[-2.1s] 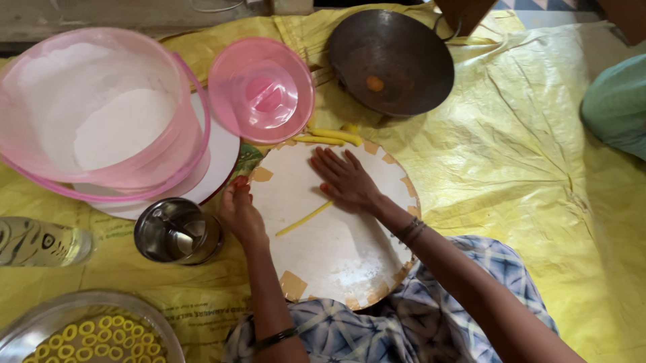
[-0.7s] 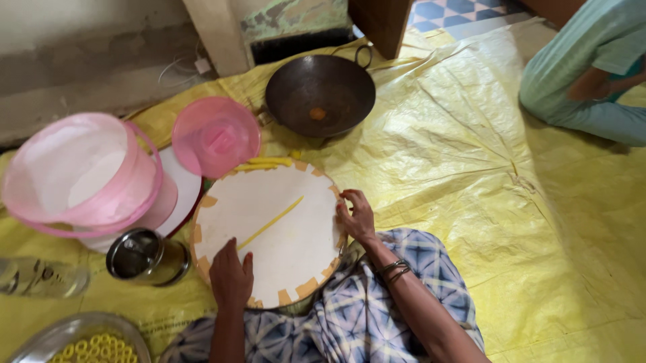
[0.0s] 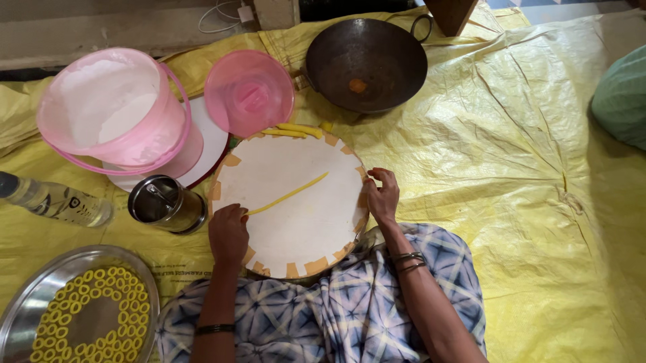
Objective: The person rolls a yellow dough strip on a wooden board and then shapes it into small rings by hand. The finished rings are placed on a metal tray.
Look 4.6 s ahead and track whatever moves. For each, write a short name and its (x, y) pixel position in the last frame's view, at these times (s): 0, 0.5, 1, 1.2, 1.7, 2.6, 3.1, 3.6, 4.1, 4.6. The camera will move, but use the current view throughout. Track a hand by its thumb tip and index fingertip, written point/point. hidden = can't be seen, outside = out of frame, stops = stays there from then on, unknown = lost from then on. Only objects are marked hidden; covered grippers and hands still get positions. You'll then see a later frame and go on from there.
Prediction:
long thin yellow dough strip: (287, 196) (284, 196) (290, 207) (287, 202) (290, 203) (291, 210) (286, 199) (286, 193) (296, 213) (289, 192)
left hand: (246, 217)/(244, 210) (303, 196)/(285, 178) (348, 213)/(320, 187) (345, 197)/(315, 175) (349, 204)/(320, 179) (355, 217)/(325, 189) (346, 190)/(317, 168) (344, 178)/(316, 155) (361, 222)/(337, 193) (322, 187)/(293, 166)

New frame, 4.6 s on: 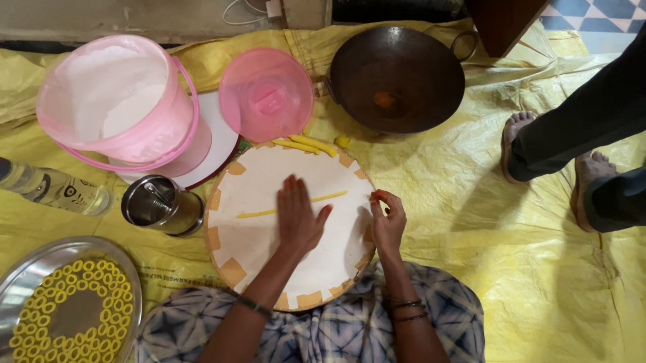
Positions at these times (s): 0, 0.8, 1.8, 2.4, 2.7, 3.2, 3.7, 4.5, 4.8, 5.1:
long thin yellow dough strip: (293, 207) (292, 201) (301, 219) (296, 199) (299, 208) (293, 198) (293, 189) (291, 187) (294, 199) (293, 205)
left hand: (330, 205)/(301, 178) (324, 209)/(299, 178) (336, 250)/(310, 213) (314, 214)/(289, 183) (314, 239)/(294, 202) (296, 222)/(272, 189) (290, 198)/(265, 168) (278, 198)/(255, 167) (279, 230)/(257, 197) (276, 228)/(250, 198)
right hand: (374, 202)/(374, 196) (375, 202)/(374, 195) (367, 207)/(366, 200) stops

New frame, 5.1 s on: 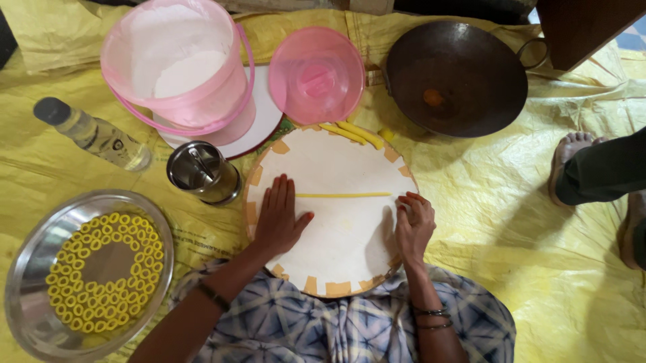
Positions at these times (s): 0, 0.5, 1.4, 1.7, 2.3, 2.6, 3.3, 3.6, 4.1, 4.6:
long thin yellow dough strip: (331, 196) (333, 194) (338, 201) (328, 180) (332, 199) (326, 173) (328, 190) (326, 179) (331, 203) (328, 192)
left hand: (311, 216)/(289, 183) (313, 220)/(295, 182) (311, 227)/(297, 191) (312, 178)/(290, 149) (311, 220)/(297, 185) (311, 166)/(287, 139) (345, 205)/(325, 171) (342, 182)/(322, 150) (366, 228)/(347, 190) (365, 206)/(345, 171)

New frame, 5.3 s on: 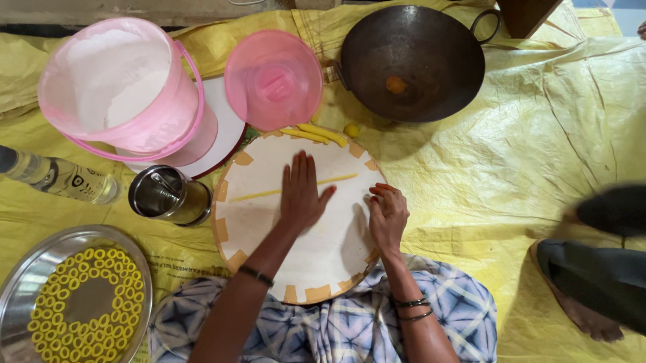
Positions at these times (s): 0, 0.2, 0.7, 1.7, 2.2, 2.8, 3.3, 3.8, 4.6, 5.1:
long thin yellow dough strip: (294, 189) (300, 205) (294, 187) (300, 200) (299, 194) (301, 211) (304, 212) (299, 191) stops
left hand: (333, 187)/(308, 156) (340, 226)/(317, 192) (341, 178)/(312, 149) (349, 209)/(323, 177) (357, 192)/(331, 160) (374, 219)/(359, 184) (378, 232)/(363, 194) (377, 183)/(357, 151) (368, 186)/(342, 153) (351, 202)/(327, 170)
right hand: (373, 200)/(371, 193) (374, 200)/(370, 191) (374, 200)/(372, 192) (379, 199)/(375, 190) (381, 199)/(377, 190) (384, 195)/(382, 186) stops

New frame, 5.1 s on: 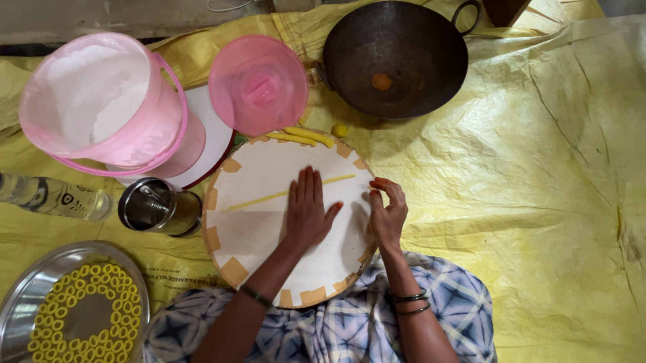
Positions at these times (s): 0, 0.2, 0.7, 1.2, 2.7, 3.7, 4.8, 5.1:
long thin yellow dough strip: (289, 193) (286, 185) (292, 203) (288, 191) (288, 179) (290, 191) (293, 188) (290, 176)
left hand: (341, 203)/(315, 171) (325, 181)/(296, 154) (326, 229)/(300, 195) (305, 205)/(277, 176) (281, 182)/(253, 156) (271, 223)/(246, 190) (276, 213)/(253, 181) (284, 179)/(259, 152)

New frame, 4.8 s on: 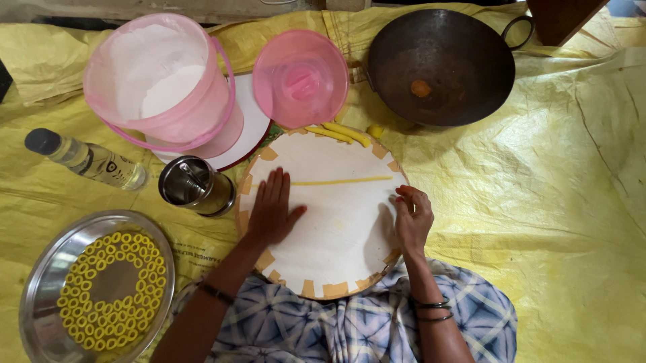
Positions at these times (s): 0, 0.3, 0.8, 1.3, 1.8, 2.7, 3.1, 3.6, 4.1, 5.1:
left hand: (304, 206)/(285, 173) (315, 173)/(292, 145) (316, 214)/(296, 179) (330, 197)/(311, 163) (332, 175)/(306, 145) (360, 192)/(339, 159) (379, 231)/(362, 193) (385, 202)/(366, 167) (389, 191)/(368, 158) (399, 216)/(386, 179)

